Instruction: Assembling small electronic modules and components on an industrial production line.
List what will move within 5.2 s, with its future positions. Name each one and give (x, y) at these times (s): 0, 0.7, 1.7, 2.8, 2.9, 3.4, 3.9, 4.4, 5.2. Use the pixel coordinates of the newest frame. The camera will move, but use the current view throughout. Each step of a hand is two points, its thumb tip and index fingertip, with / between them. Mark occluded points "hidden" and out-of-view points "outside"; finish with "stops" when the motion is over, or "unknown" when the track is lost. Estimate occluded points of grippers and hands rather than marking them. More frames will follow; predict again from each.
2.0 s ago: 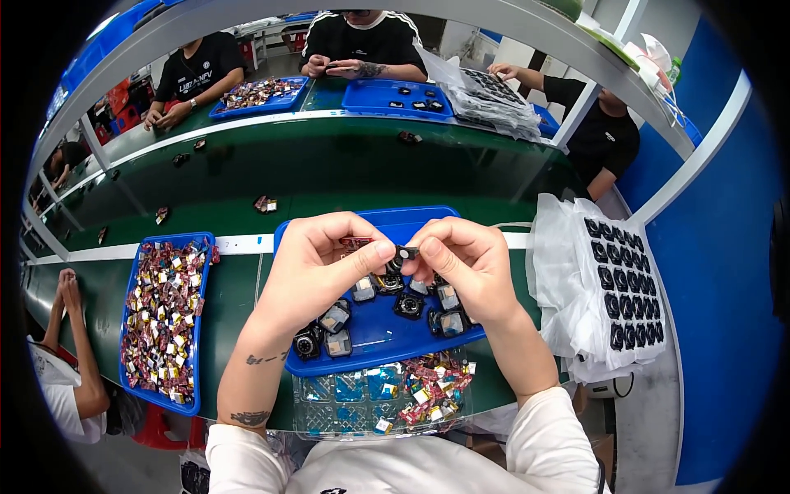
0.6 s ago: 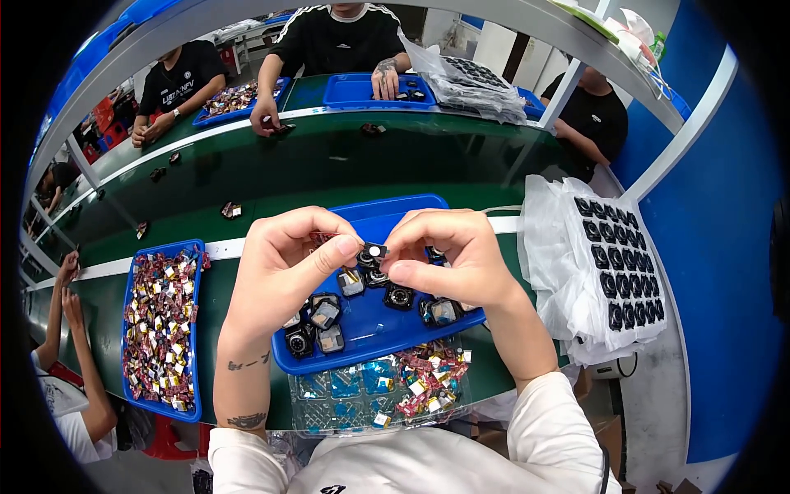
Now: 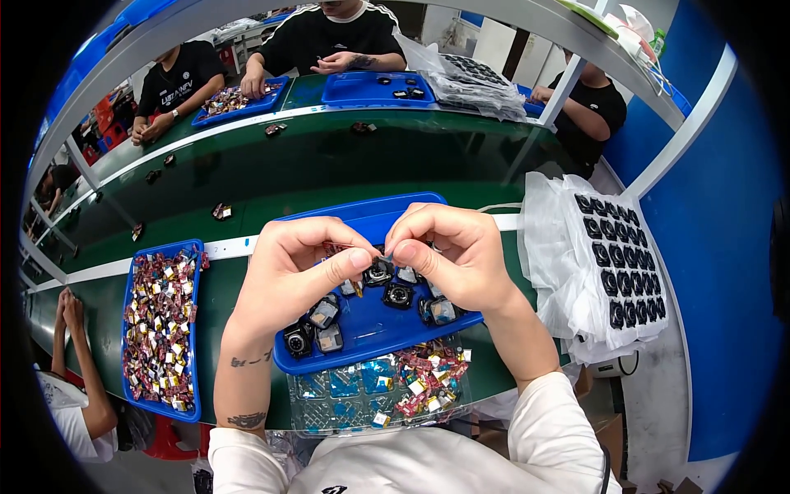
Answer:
red circuit board with battery and speaker: (338, 249) (322, 257) (317, 242) (337, 244) (352, 240) (376, 234) (380, 217) (380, 220) (316, 199)
black plastic module housing: hidden hidden (379, 241) (372, 243) (374, 236) (384, 230) (383, 217) (388, 219) (312, 199)
left hand: (367, 257)/(371, 255) (350, 272)/(353, 270) (354, 242)/(353, 239) (358, 239)/(357, 228) (362, 243)/(357, 229) (369, 252)/(364, 256) (369, 232)/(375, 232) (378, 227)/(372, 215) (309, 196)/(301, 194)
right hand: (393, 249)/(391, 250) (393, 304)/(390, 299) (372, 240)/(356, 219) (375, 244)/(353, 219) (379, 236)/(358, 212) (395, 225)/(380, 204) (396, 223)/(383, 195) (394, 223)/(386, 203) (407, 215)/(404, 197)

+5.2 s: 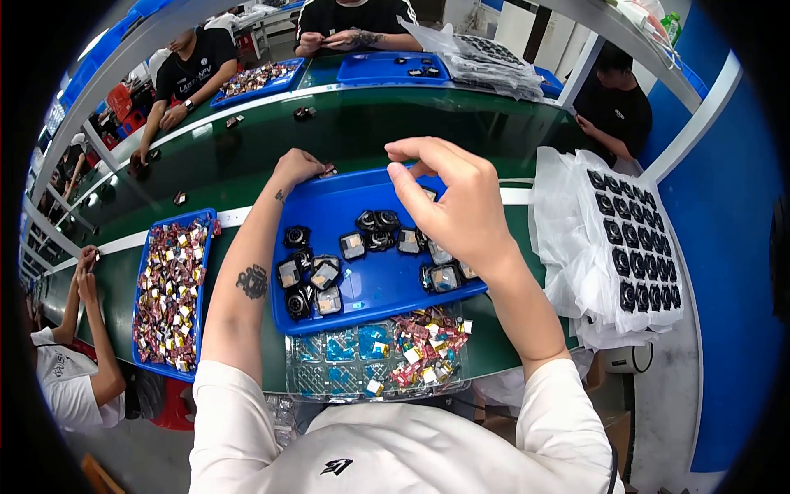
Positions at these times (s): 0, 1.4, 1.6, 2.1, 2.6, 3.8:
red circuit board with battery and speaker: (327, 170) (291, 176) stops
black plastic module housing: (325, 172) (290, 178) stops
red circuit board with battery and speaker: hidden (385, 273) (375, 238) (372, 223) (363, 225) (321, 213)
left hand: (322, 169)/(315, 168) (367, 262)/(370, 258) (368, 236)/(366, 216) (345, 226)/(350, 209) (350, 245)/(339, 221) (347, 213)/(346, 218)
right hand: (398, 171)/(396, 154) (394, 266)/(373, 259) (386, 247)/(384, 232) (382, 235)/(374, 222) (367, 235)/(364, 221) (372, 207)/(367, 197)

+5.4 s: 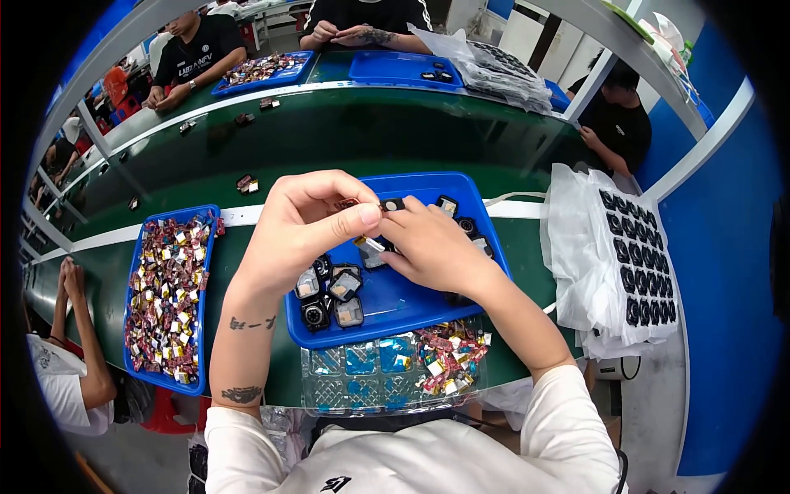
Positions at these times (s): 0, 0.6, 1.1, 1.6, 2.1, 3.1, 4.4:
red circuit board with battery and speaker: (347, 205) (350, 213) (350, 217) (353, 218) (384, 206) (404, 205) (366, 177)
black plastic module housing: hidden (397, 211) (394, 211) (395, 213) (414, 199) (413, 199) (366, 181)
left hand: (374, 211)/(376, 210) (382, 216)/(382, 217) (376, 211)/(374, 211) (377, 210)/(375, 209) (390, 211)/(385, 203) (397, 204)/(393, 202) (425, 350)/(434, 339)
right hand: (392, 257)/(378, 232) (396, 212)/(388, 195) (399, 216)/(390, 191) (400, 211)/(392, 193) (419, 196)/(421, 182) (423, 200)/(431, 184) (410, 244)/(408, 232)

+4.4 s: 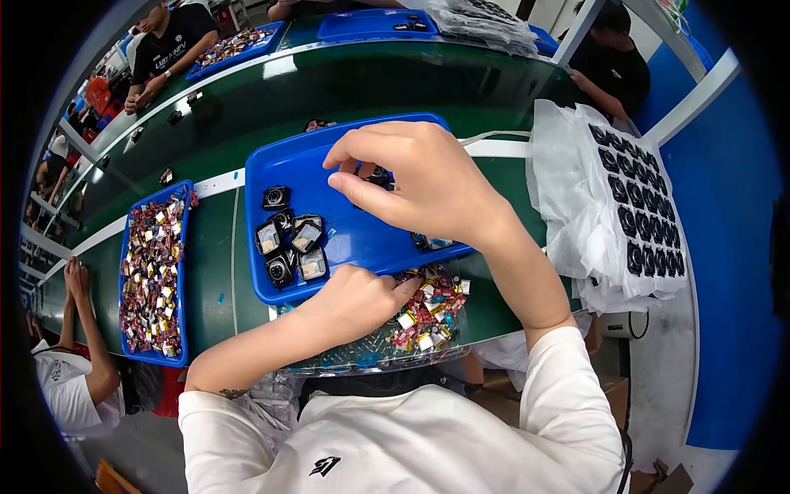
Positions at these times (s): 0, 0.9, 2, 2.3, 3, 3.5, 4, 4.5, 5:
red circuit board with yellow-edged battery: hidden (369, 191) (357, 180) (350, 167) (320, 171) (296, 166) (295, 159) (297, 157) (309, 168)
left hand: (396, 303)/(405, 290) (378, 211)/(362, 186) (339, 198)/(342, 193) (328, 188)/(321, 179) (344, 178)/(341, 162) (332, 162)/(336, 158) (330, 153)/(332, 156) (330, 152)/(337, 156) (326, 162)/(340, 171)
right hand: (345, 181)/(344, 169) (379, 208)/(376, 178) (374, 160)/(372, 145) (371, 157)/(366, 141) (363, 161)/(353, 144) (363, 148)/(359, 150) (358, 156)/(354, 161) (349, 157)/(350, 164) (354, 156)/(356, 159)

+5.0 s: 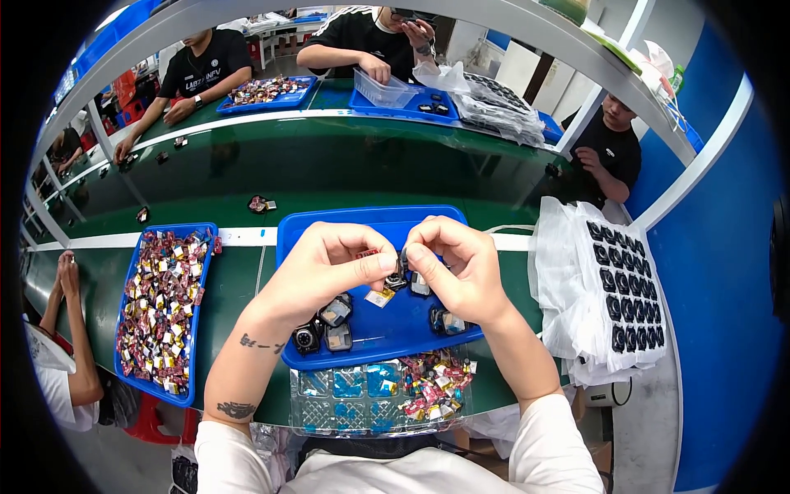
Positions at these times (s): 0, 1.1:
red circuit board with yellow-edged battery: (368, 256) (334, 233)
left hand: (390, 257)/(395, 263) (366, 236)/(366, 238)
right hand: (407, 252)/(409, 254) (356, 317)/(345, 293)

